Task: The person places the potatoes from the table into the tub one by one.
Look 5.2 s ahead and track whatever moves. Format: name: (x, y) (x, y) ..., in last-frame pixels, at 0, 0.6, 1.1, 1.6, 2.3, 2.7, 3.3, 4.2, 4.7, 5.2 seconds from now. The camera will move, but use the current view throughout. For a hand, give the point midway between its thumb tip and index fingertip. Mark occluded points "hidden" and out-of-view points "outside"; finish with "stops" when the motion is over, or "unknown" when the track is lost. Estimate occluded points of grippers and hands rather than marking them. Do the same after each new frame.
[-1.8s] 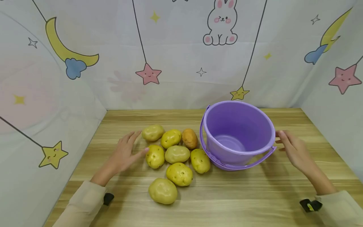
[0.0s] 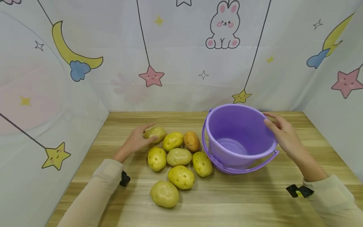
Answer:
pale smooth oval potato: (155, 135) (156, 135) (156, 134) (156, 130) (162, 122) (169, 119) (183, 114) (203, 115) (218, 118) (227, 125)
left hand: (154, 129) (156, 132) (157, 131) (158, 128) (164, 122) (171, 118) (184, 114) (205, 115) (219, 119) (228, 127)

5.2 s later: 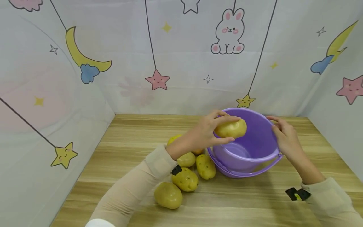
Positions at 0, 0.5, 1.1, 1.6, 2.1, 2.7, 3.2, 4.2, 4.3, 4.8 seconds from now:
pale smooth oval potato: (231, 128) (236, 130) (243, 150) stops
left hand: (232, 130) (237, 131) (235, 128) (228, 126) (218, 122) (201, 123) (188, 129) (170, 140) (169, 142) (166, 151)

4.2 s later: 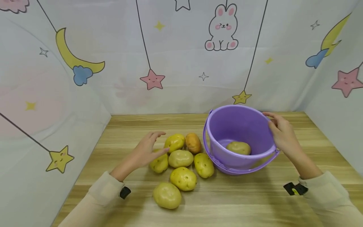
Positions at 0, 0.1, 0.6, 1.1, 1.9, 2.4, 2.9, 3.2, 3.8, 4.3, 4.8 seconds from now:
round yellow spotted potato: (159, 162) (159, 162) (159, 162) (159, 161) (159, 159) (159, 157) (160, 152) (165, 147) (175, 136) (183, 130) (193, 124)
left hand: (165, 140) (164, 141) (162, 150) (162, 156) (162, 157) (161, 155) (164, 148) (168, 145) (177, 134) (185, 129) (195, 123)

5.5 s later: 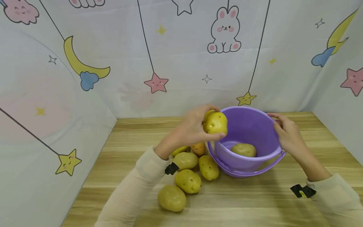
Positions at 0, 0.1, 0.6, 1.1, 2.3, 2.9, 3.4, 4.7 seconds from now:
round yellow spotted potato: (216, 124) (219, 124) (229, 127) (236, 131) (242, 156) stops
left hand: (218, 124) (221, 124) (232, 127) (239, 132) (232, 126) (220, 121) (210, 120) (189, 126)

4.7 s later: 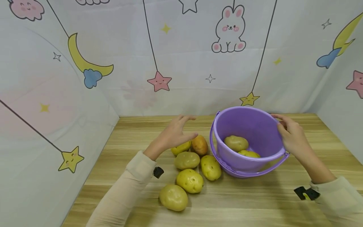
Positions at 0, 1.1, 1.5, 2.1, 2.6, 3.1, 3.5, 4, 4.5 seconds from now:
oval bright yellow potato: (181, 147) (181, 147) (181, 147) (181, 144) (181, 144) (181, 143) (179, 140) (178, 136) (180, 131)
left hand: (193, 126) (184, 135) (184, 136) (184, 140) (184, 141) (184, 140) (183, 138) (182, 134) (186, 128)

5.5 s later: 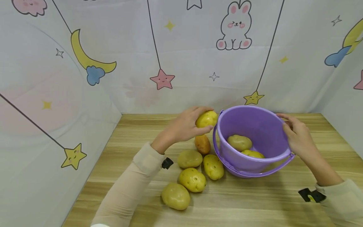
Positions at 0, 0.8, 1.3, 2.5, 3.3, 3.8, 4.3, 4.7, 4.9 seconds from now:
oval bright yellow potato: (206, 120) (222, 118) (234, 121) (255, 135) (258, 140) hidden hidden hidden hidden
left hand: (209, 118) (224, 117) (237, 119) (257, 135) (260, 139) (261, 138) (257, 137) (255, 137) (252, 137)

